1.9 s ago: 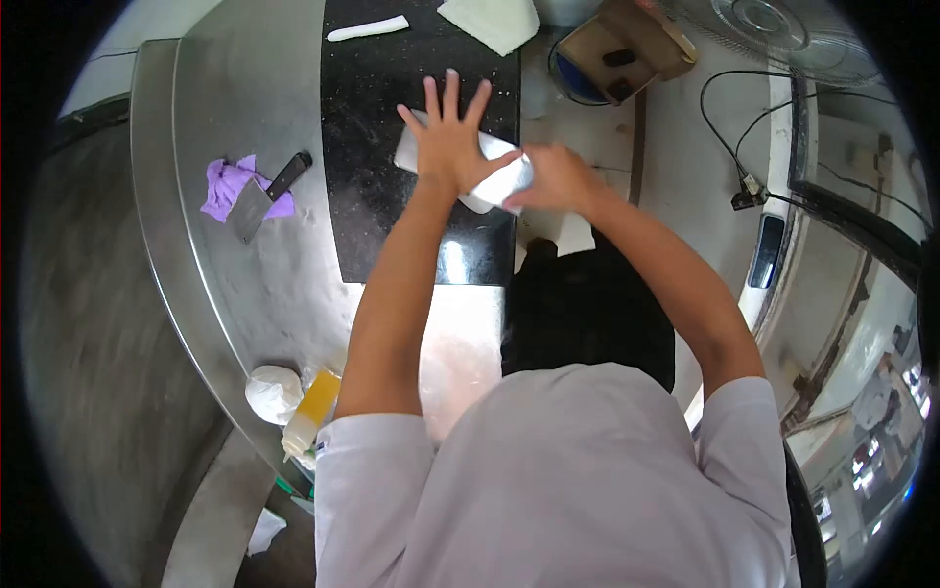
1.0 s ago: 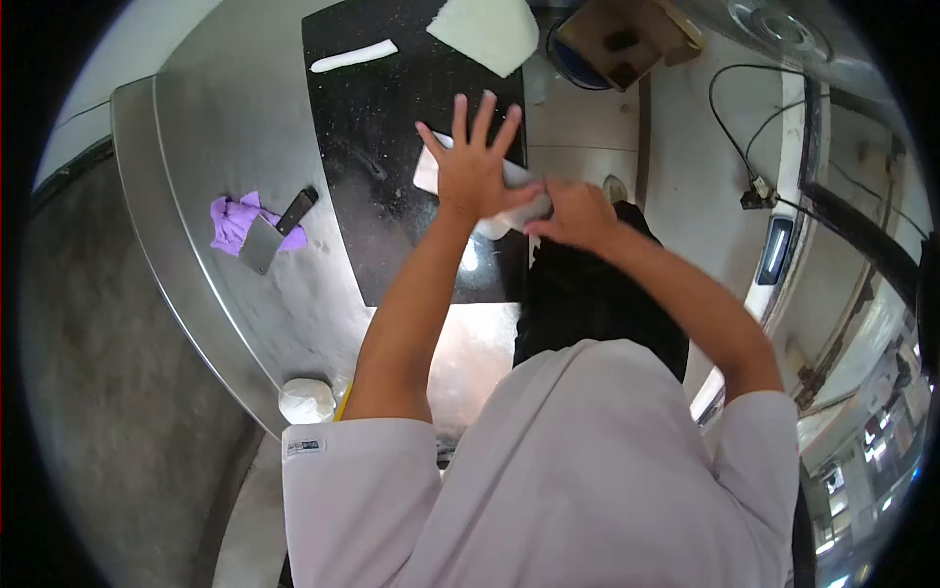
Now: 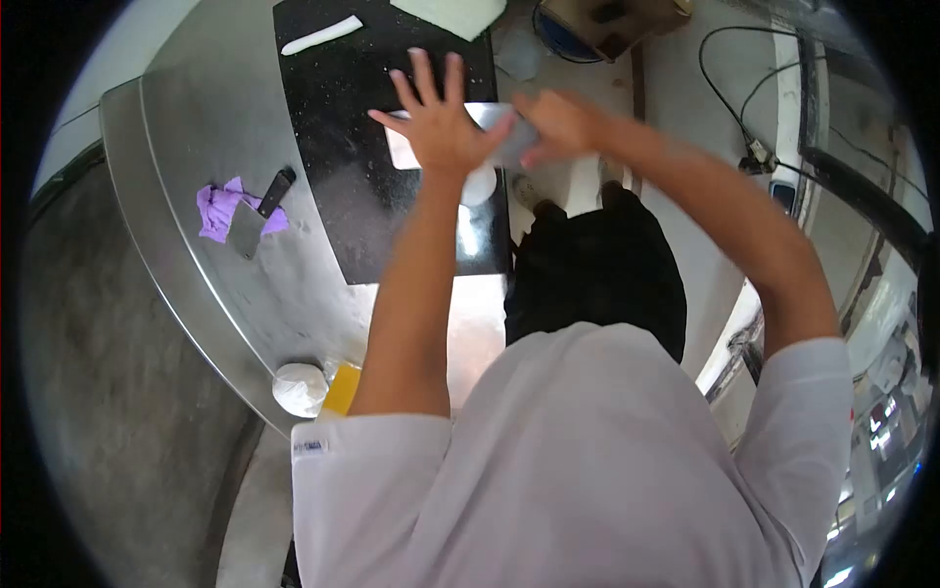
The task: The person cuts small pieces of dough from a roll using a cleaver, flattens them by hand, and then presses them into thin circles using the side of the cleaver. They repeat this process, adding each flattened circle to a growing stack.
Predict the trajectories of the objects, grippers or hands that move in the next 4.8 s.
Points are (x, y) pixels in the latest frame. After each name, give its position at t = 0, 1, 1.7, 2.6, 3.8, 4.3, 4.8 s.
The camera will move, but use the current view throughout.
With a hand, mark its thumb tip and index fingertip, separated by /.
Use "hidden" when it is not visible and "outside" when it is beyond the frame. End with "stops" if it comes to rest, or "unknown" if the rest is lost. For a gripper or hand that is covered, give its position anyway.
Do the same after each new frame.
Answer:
green-handled cleaver: (479, 135) (465, 118) (479, 116) (461, 91) (528, 242) (487, 236) (433, 192)
thin round dough wrapper: (474, 182) (474, 182) (474, 182) (474, 182) (418, 253) (341, 466) hidden
left hand: (508, 113)/(459, 52) (501, 99)/(431, 43) (513, 84)/(438, 30) (481, 70)/outside (402, 250)/(397, 237) (349, 473)/(347, 473) (396, 431)/(400, 438)
right hand: (524, 161)/(520, 110) (516, 137)/(499, 90) (533, 125)/(519, 80) (486, 119)/(486, 81) (536, 303)/(527, 271) (488, 303)/(495, 284) (438, 259)/(441, 227)

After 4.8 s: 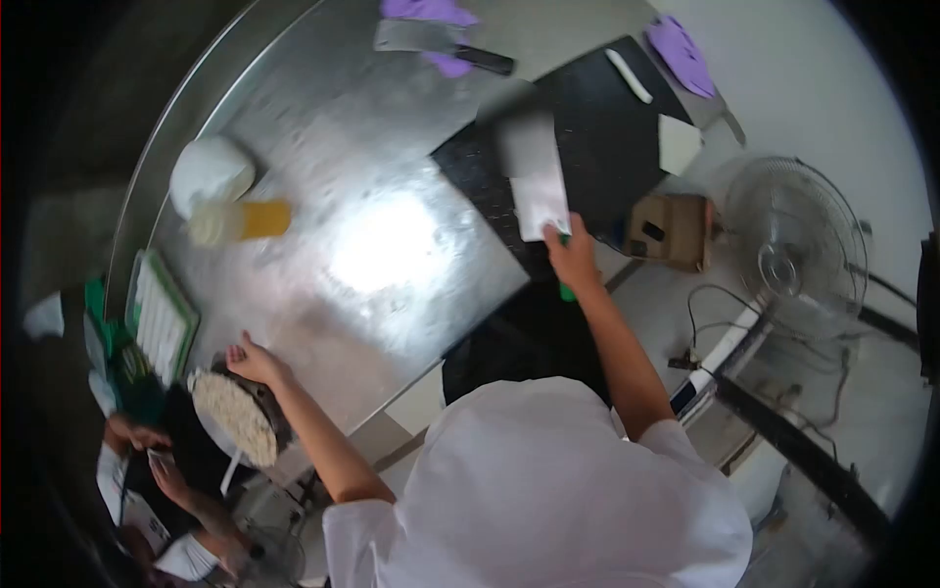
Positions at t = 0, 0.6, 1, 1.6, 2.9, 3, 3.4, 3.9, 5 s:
green-handled cleaver: (540, 196) (518, 159) (524, 155) (527, 156) (527, 156) (527, 156) (524, 154) (517, 153) (684, 162)
purple cloth: (432, 18) (432, 18) (432, 18) (420, 19) (481, 29) (488, 32) stops
left hand: (242, 327)/(232, 340) (512, 197)/(496, 177) (507, 164)/(490, 152) (482, 260)/(463, 249) (477, 231)/(465, 217) (480, 230)/(468, 216) (525, 241)/(506, 227) (546, 244)/(534, 218) (623, 111)/(627, 104)
right hand: (543, 225)/(560, 213) (540, 176)/(568, 167) (554, 130)/(569, 120) outside outside outside (544, 222)/(545, 177) (535, 198)/(541, 198) (712, 193)/(707, 195)

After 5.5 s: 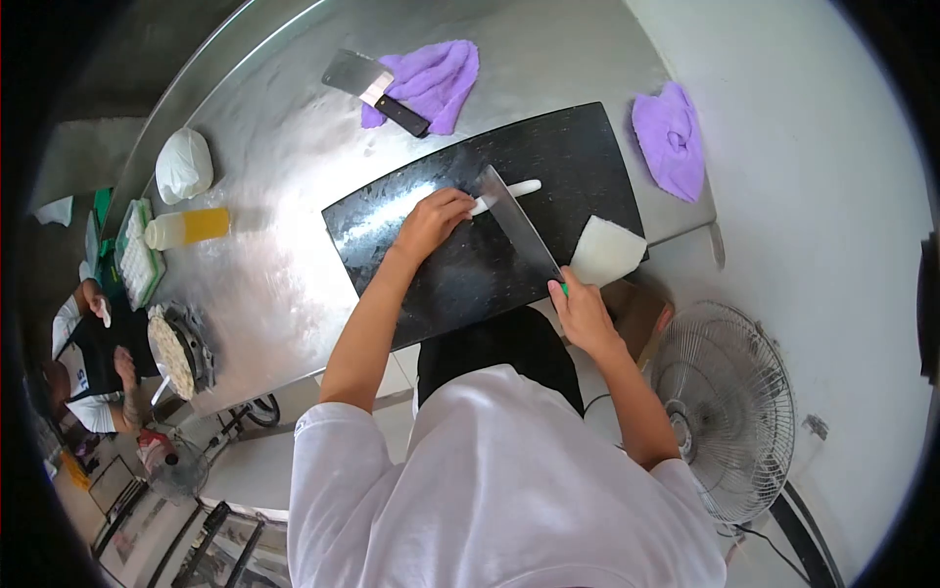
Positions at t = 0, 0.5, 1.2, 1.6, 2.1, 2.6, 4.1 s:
green-handled cleaver: (524, 234) (493, 222) (542, 385) (592, 385) (623, 344) (585, 363) (607, 281)
small dough piece: hidden (453, 200) (443, 305) stops
left hand: (466, 211)/(471, 200) (451, 202)/(450, 197) (451, 289)/(469, 280) outside outside outside (499, 340)/(508, 286)
right hand: (550, 281)/(558, 277) (494, 264)/(493, 270) (503, 422)/(494, 418) (527, 406)/(519, 399) (522, 404)/(513, 401) (518, 417)/(509, 414) (605, 291)/(589, 305)

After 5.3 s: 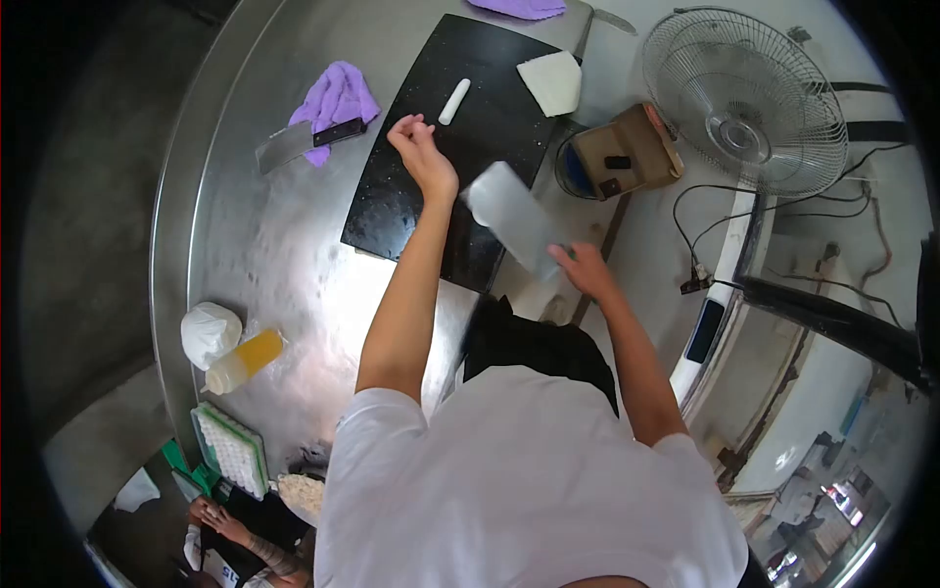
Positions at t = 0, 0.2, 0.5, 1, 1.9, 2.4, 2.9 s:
green-handled cleaver: (526, 228) (500, 238) (499, 204) (504, 198) (517, 205) (521, 197) (522, 180)
left hand: (434, 121)/(427, 117) (515, 203)/(484, 161) (523, 195)/(511, 140) (532, 201)/(540, 145) (544, 204)/(544, 148) (546, 189)/(540, 132) (548, 170)/(533, 114)
right hand: (550, 247)/(563, 254) (520, 239)/(536, 233) (516, 236)/(534, 212) (516, 235)/(536, 215) (532, 240)/(550, 213) (538, 228)/(551, 200) (547, 210)/(551, 174)

